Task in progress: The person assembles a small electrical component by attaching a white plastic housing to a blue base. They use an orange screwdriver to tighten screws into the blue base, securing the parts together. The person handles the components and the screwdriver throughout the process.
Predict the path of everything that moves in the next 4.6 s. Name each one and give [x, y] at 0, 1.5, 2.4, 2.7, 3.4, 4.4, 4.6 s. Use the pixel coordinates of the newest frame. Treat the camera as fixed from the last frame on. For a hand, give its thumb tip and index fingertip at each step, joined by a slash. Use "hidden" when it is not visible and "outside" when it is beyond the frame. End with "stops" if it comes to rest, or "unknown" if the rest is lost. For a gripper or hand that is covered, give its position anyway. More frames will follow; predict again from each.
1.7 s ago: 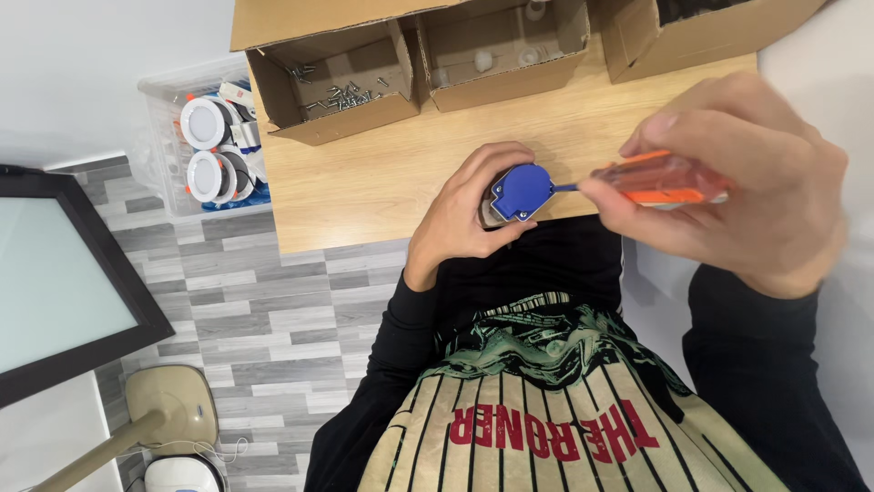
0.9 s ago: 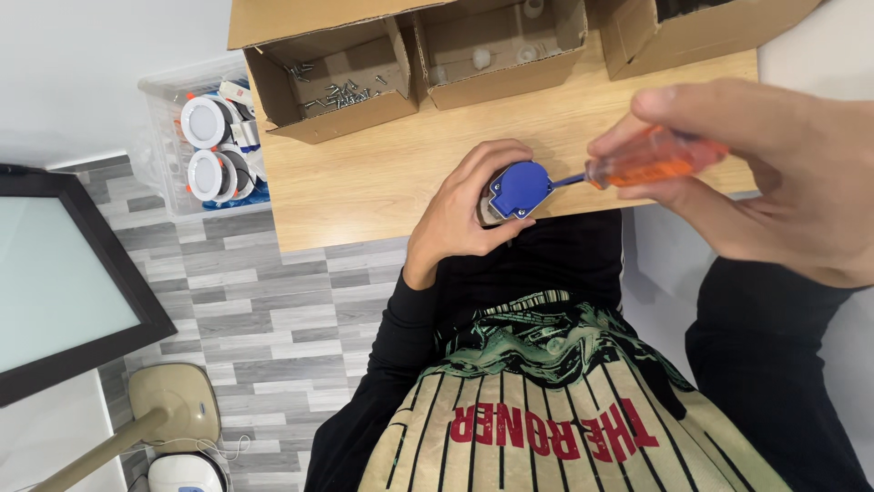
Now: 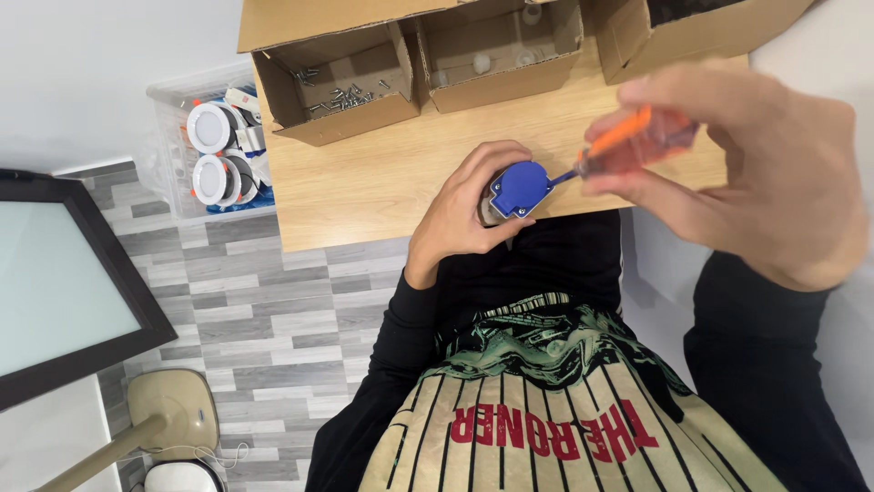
assembled white socket box with blue lid: [516, 191] [520, 197] [520, 190] [522, 199] [698, 8] outside outside
orange-handled screwdriver: [612, 153] [673, 222] [625, 115] [586, 120] [566, 137] stops
left hand: [535, 222]/[530, 158] [540, 229]/[532, 165] [533, 222]/[522, 147] [540, 224]/[529, 158] [649, 140]/outside outside outside
right hand: [594, 185]/[623, 94] [598, 202]/[628, 107] [575, 137]/[595, 80] [568, 130]/[571, 104] [554, 143]/[562, 130] outside outside

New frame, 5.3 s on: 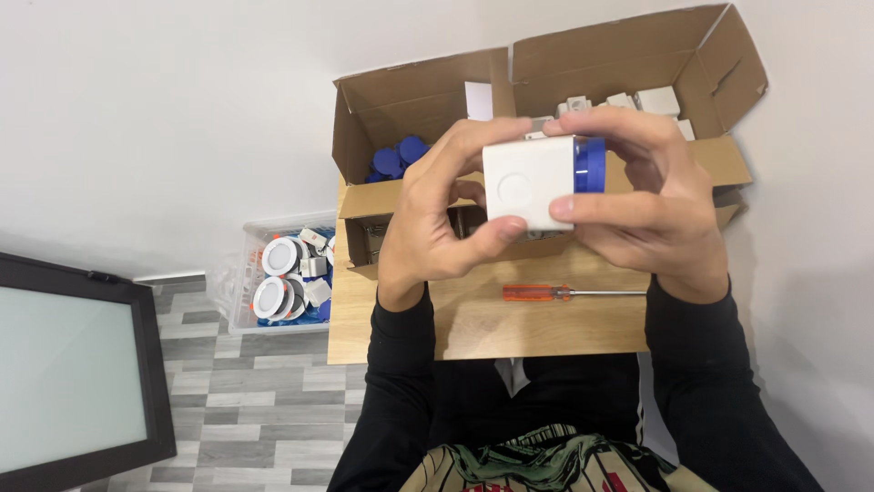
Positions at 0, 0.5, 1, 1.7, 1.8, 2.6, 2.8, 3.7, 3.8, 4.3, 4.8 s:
assembled white socket box with blue lid: [544, 182] [562, 163] [569, 164] [569, 173] [572, 174] [568, 190] [568, 189] [590, 165] [570, 165] [577, 173] [571, 188]
left hand: [521, 214]/[523, 128] [524, 198]/[529, 154] [539, 248]/[500, 98] [553, 252]/[524, 133] [551, 248]/[523, 141] [537, 238]/[527, 127] [541, 230]/[524, 136] [538, 244]/[510, 103] [536, 230]/[520, 108] [553, 237]/[544, 165] [548, 284]/[516, 110]
right hand: [561, 189]/[558, 207] [605, 222]/[583, 92] [555, 221]/[594, 131] [597, 263]/[617, 99] [621, 251]/[618, 90] [568, 216]/[608, 163] [568, 204]/[597, 164] [583, 200]/[623, 157] [588, 196]/[603, 191] [621, 249]/[632, 94] [569, 213]/[604, 169]

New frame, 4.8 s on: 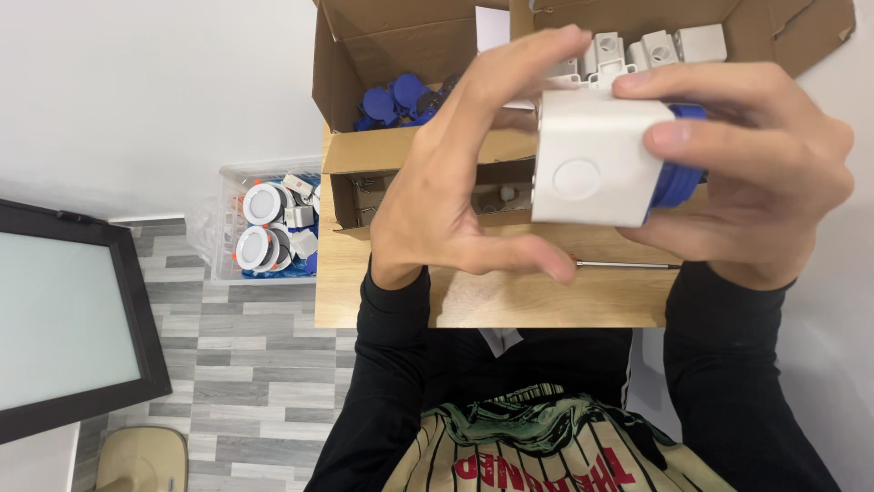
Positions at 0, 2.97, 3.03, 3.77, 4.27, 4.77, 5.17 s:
blue socket base with black terminal block: hidden hidden hidden hidden [436, 122] [535, 324] [532, 311]
left hand: [575, 283]/[560, 48] [412, 85]/[402, 58] [437, 79]/[429, 48] [434, 103]/[448, 77] [448, 160]/[441, 88] [538, 351]/[539, 301] [535, 340]/[529, 288]

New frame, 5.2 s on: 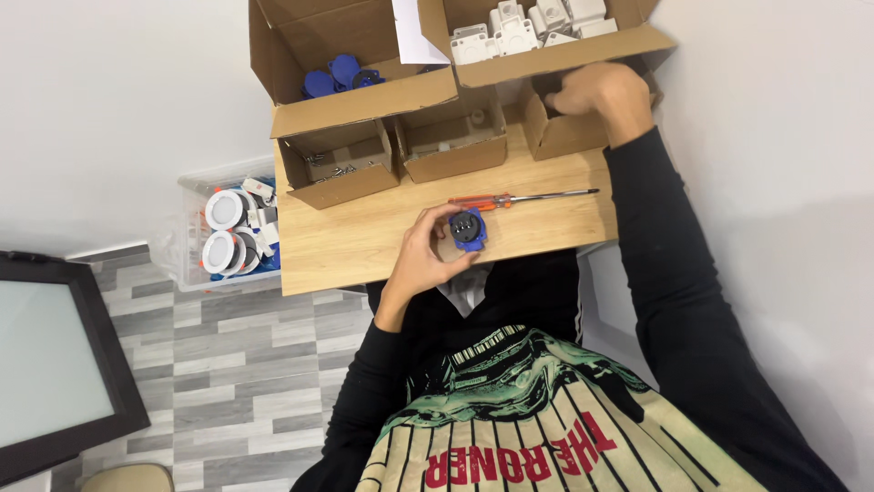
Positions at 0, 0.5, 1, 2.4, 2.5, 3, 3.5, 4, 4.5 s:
blue socket base with black terminal block: [467, 228] [461, 228] [460, 222] [455, 211] stops
black rubber gasket: hidden hidden hidden [463, 232] [461, 232] [459, 219] stops
left hand: [474, 255]/[462, 210] [468, 254]/[455, 211] [465, 248]/[455, 207] [452, 243]/[448, 226] [451, 233]/[453, 225] [446, 219]/[449, 216] stops
right hand: [547, 96]/[575, 99] [569, 102]/[558, 77] [552, 106]/[557, 101] [479, 233]/[472, 230] [475, 231]/[468, 232] [475, 219]/[471, 220] [474, 215]/[471, 215] [471, 214]/[468, 214] [472, 220]/[472, 222]

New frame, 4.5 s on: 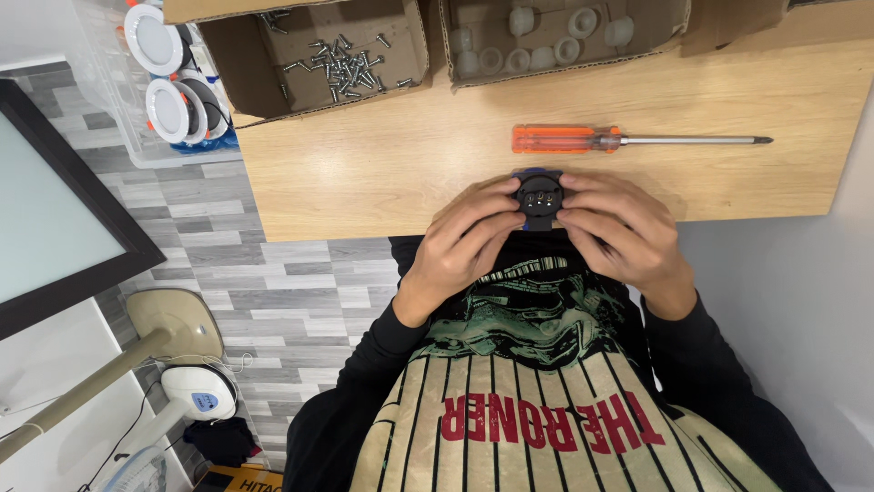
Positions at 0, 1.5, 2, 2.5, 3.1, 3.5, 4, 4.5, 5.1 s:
blue socket base with black terminal block: [539, 198] [546, 213] [547, 209] [516, 235] [490, 247] [492, 234] [505, 235] [517, 248] [536, 286]
black rubber gasket: [539, 200] [545, 214] [546, 210] [516, 237] [493, 248] [491, 236] [508, 241] [519, 254] [540, 289]
white plastic housing: hidden hidden hidden outside [579, 193] [552, 197] [545, 189] stops
left hand: [522, 213]/[528, 213] [555, 241]/[537, 180] [553, 237]/[540, 182] [527, 264]/[496, 211] [495, 282]/[464, 235] [487, 265]/[467, 216] [498, 264]/[482, 234] [510, 276]/[501, 241] [528, 317]/[525, 263]

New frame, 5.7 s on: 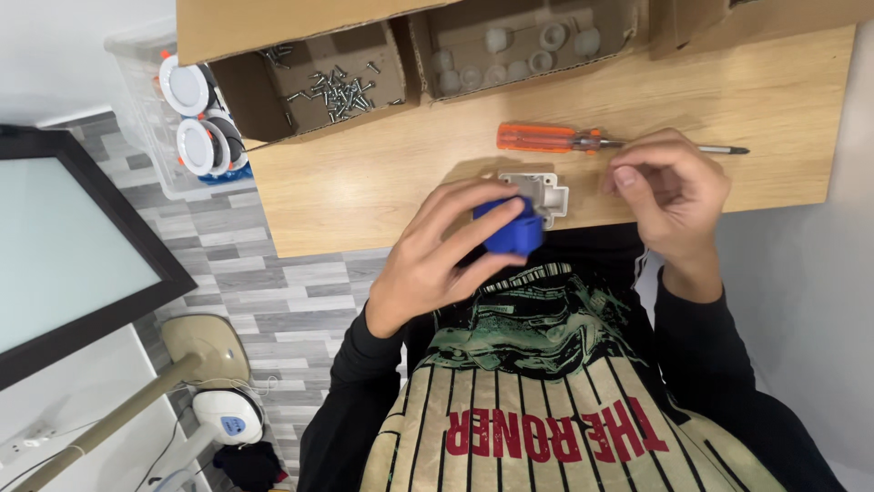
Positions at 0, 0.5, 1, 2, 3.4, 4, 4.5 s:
blue socket base with black terminal block: [509, 227] [542, 209] [541, 206] [533, 208] stops
small translucent white grommet: [498, 38] [498, 38] [498, 38] [498, 38] hidden [601, 174] [603, 213]
left hand: [526, 264]/[515, 205] [552, 242]/[548, 200] [551, 237]/[547, 197] [553, 240]/[543, 209] [542, 230]/[544, 202] [555, 236]/[554, 202] [548, 233]/[559, 203]
right hand: [618, 167]/[617, 164] [616, 175]/[615, 171] [612, 175]/[611, 173] [599, 183]/[593, 169] [446, 59]/[511, 78] [588, 204]/[599, 155] [601, 225]/[605, 202]

